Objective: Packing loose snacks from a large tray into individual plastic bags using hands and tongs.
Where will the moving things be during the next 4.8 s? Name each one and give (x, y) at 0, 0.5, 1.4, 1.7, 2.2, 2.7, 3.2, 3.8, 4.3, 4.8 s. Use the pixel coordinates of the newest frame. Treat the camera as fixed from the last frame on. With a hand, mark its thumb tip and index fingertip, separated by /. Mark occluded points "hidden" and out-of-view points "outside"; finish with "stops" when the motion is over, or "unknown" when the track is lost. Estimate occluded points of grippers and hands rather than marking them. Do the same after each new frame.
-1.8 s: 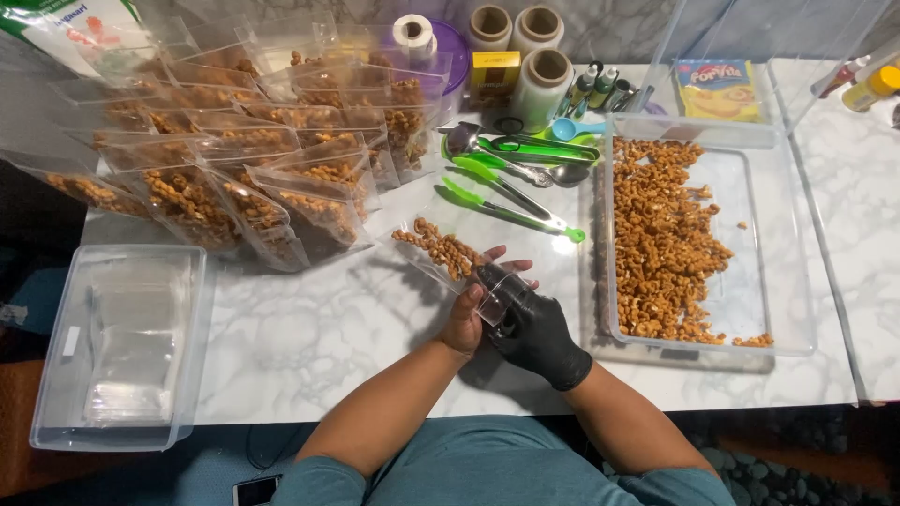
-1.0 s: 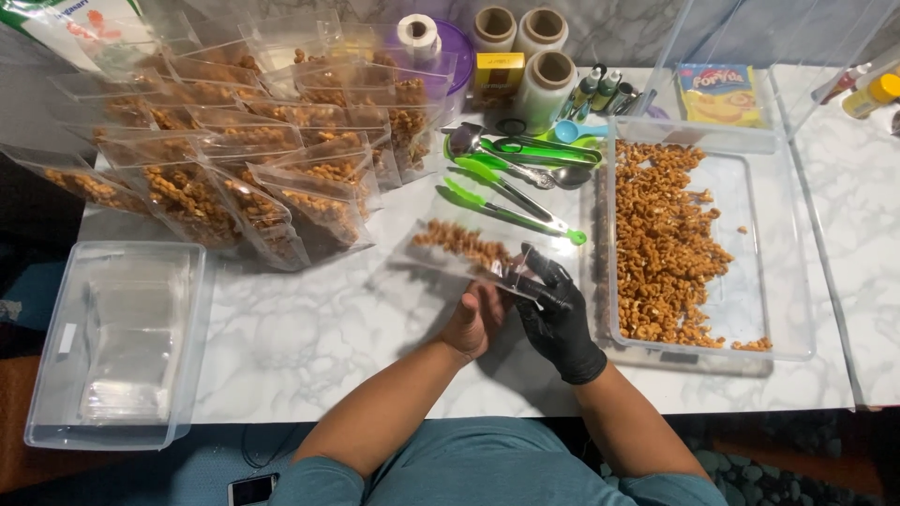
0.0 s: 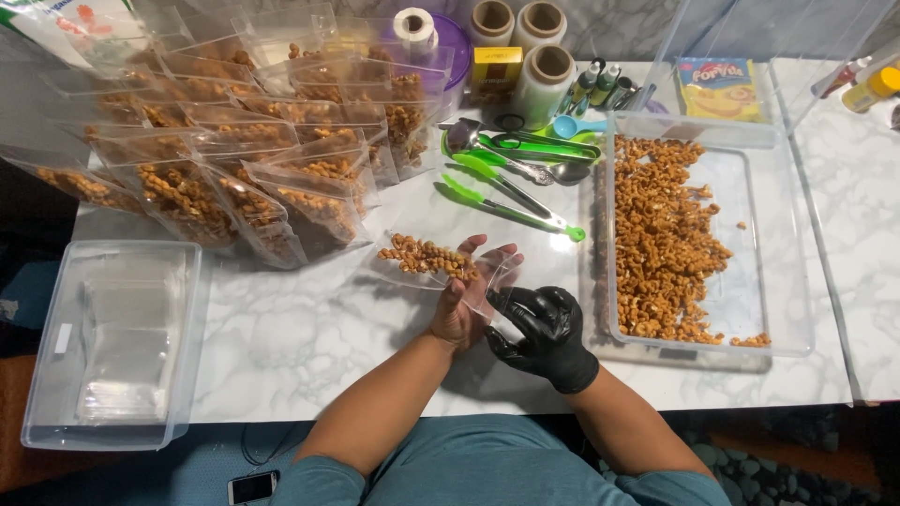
golden-brown snack cluster: hidden hidden hidden hidden hidden hidden (673, 261) (663, 268) (608, 285) (491, 270)
left hand: (454, 285)/(478, 237) (493, 287)/(502, 251) (471, 281)/(495, 241) (466, 278)/(491, 238) (471, 281)/(493, 238) (474, 282)/(494, 235) (472, 280)/(491, 234) (472, 282)/(492, 235) (466, 280)/(482, 233) (470, 285)/(483, 237)
right hand: (492, 330)/(494, 306) (470, 342)/(465, 301) (495, 342)/(500, 309) (641, 269)/(658, 234) (629, 262)/(660, 231) (625, 259)/(659, 219) (654, 254)/(659, 247) (664, 282)/(660, 251) (632, 294)/(630, 282) (516, 290)/(513, 282)

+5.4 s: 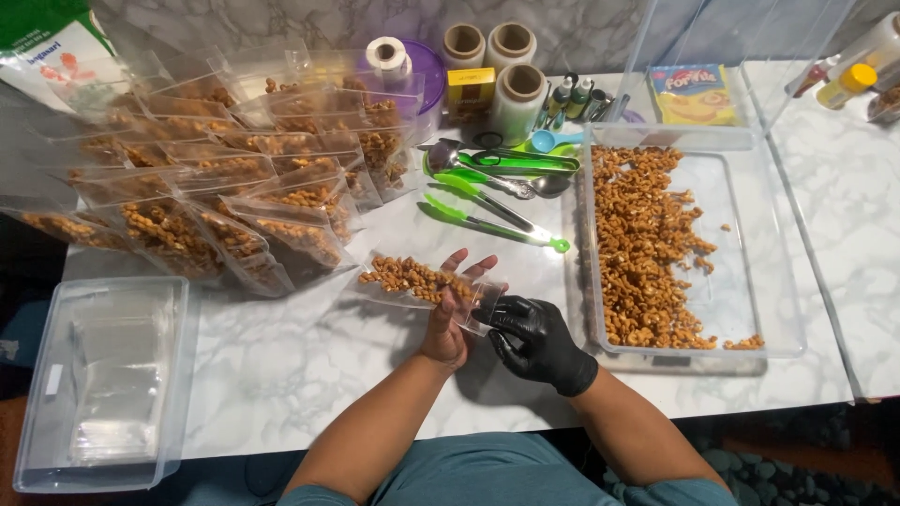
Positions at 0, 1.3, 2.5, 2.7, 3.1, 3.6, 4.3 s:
left hand: (446, 302)/(463, 254) (454, 302)/(466, 254) (452, 294)/(461, 249) (464, 300)/(471, 253) (450, 295)/(467, 251) (468, 301)/(479, 257) (446, 289)/(473, 255)
right hand: (488, 328)/(482, 326) (477, 339)/(466, 305) (476, 330)/(469, 294) (475, 336)/(470, 297) (478, 334)/(471, 294) (473, 336)/(472, 309) (647, 283)/(667, 243)

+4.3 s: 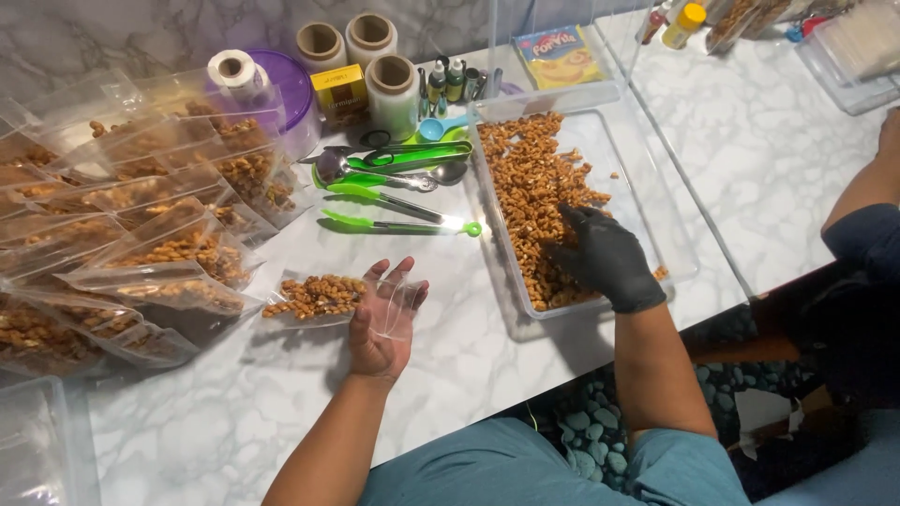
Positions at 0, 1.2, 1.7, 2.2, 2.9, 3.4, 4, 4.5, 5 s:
golden-brown snack cluster: hidden (566, 211) (413, 291) (385, 305) hidden hidden hidden hidden hidden
left hand: (359, 308)/(382, 263) (339, 310)/(374, 260) (321, 320)/(375, 265) (306, 320)/(371, 268) (317, 321)/(372, 266) (324, 320)/(375, 267) (339, 320)/(381, 269) stops
right hand: (552, 247)/(561, 205) (552, 217)/(563, 195) (409, 298)/(420, 292) (395, 321)/(393, 315) (404, 318)/(392, 313) (403, 336)/(383, 329) (409, 346)/(392, 335) (400, 352)/(378, 332) (408, 355)/(400, 341)

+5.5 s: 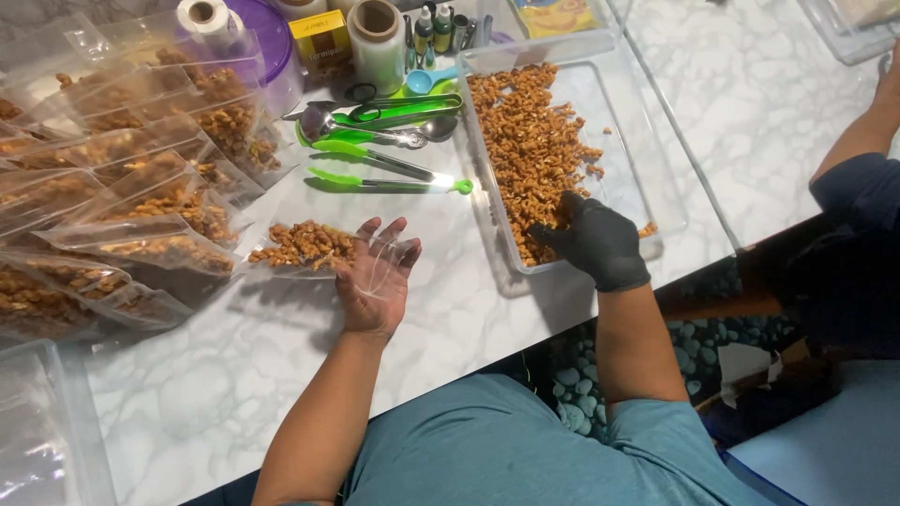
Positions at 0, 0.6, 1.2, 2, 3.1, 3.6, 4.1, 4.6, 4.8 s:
golden-brown snack cluster: hidden (561, 198) (448, 256) hidden hidden hidden hidden hidden hidden
right hand: (530, 231)/(561, 201) (541, 201)/(541, 184) (450, 273)/(451, 255) (408, 296)/(379, 276) (398, 308)/(388, 290) (519, 225)/(520, 212) (514, 222)/(514, 184) (527, 204)/(540, 180) (522, 207)/(543, 180)

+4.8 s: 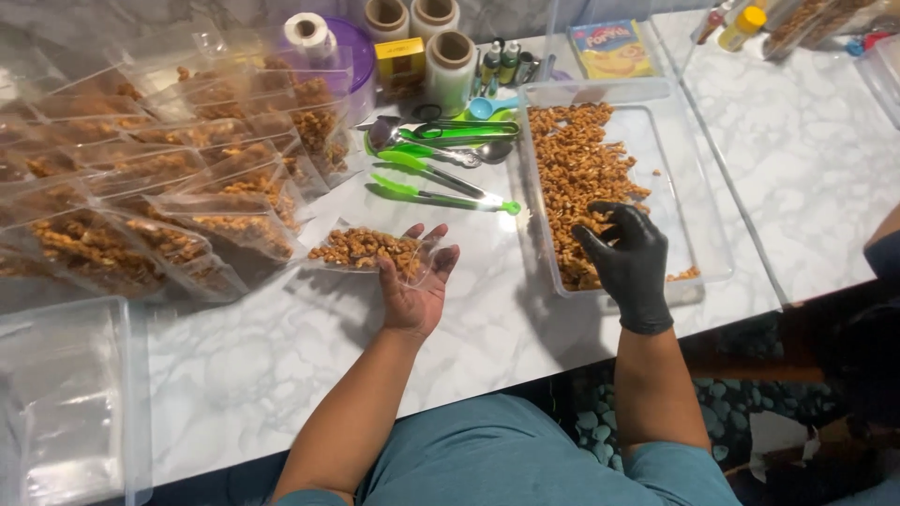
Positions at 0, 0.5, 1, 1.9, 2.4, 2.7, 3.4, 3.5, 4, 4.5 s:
golden-brown snack cluster: (596, 224) (428, 272) hidden hidden hidden hidden hidden hidden hidden hidden
golden-brown snack cluster: hidden hidden hidden hidden hidden hidden hidden hidden (613, 211) (508, 251)
left hand: (378, 260)/(417, 227) (373, 262)/(418, 230) (379, 260)/(421, 230) (389, 264)/(430, 231) (396, 267)/(438, 228) (387, 265)/(431, 227) (385, 266)/(429, 228) stops
right hand: (571, 229)/(595, 206) (421, 280)/(424, 250) (435, 301)/(413, 274) (445, 305)/(422, 269) (441, 310)/(423, 281) (448, 296)/(427, 272) (569, 257)/(588, 219) (557, 257)/(577, 225) (601, 219)/(606, 196) (499, 255)/(504, 238)

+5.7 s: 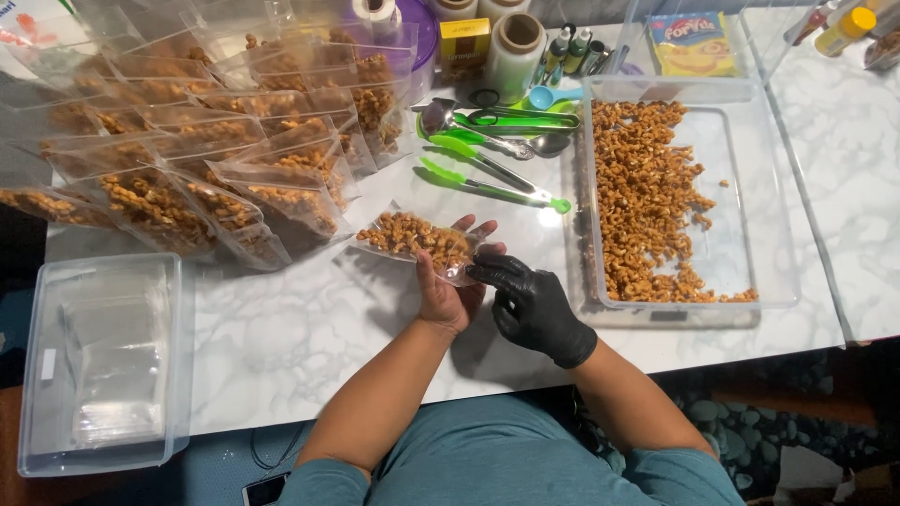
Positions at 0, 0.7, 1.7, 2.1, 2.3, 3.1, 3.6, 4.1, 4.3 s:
clear plastic snack bag: (416, 245) (432, 252) (494, 263) (501, 262) (507, 263) (446, 210) (443, 257) (450, 248) (447, 250)
left hand: (417, 251)/(471, 220) (412, 283)/(503, 237) (522, 291)/(491, 251) (523, 291)/(503, 256) (515, 287)/(500, 256) (468, 265)/(466, 228) (446, 272)/(477, 231) (428, 254)/(488, 228) (423, 253)/(485, 227)
right hand: (502, 294)/(472, 274) (476, 281)/(469, 275) (501, 248)/(497, 244) (529, 271)/(531, 263) (540, 268)/(541, 261) (526, 210)/(515, 221) (519, 277)/(502, 268) (602, 239)/(611, 191) (603, 237)/(618, 206)

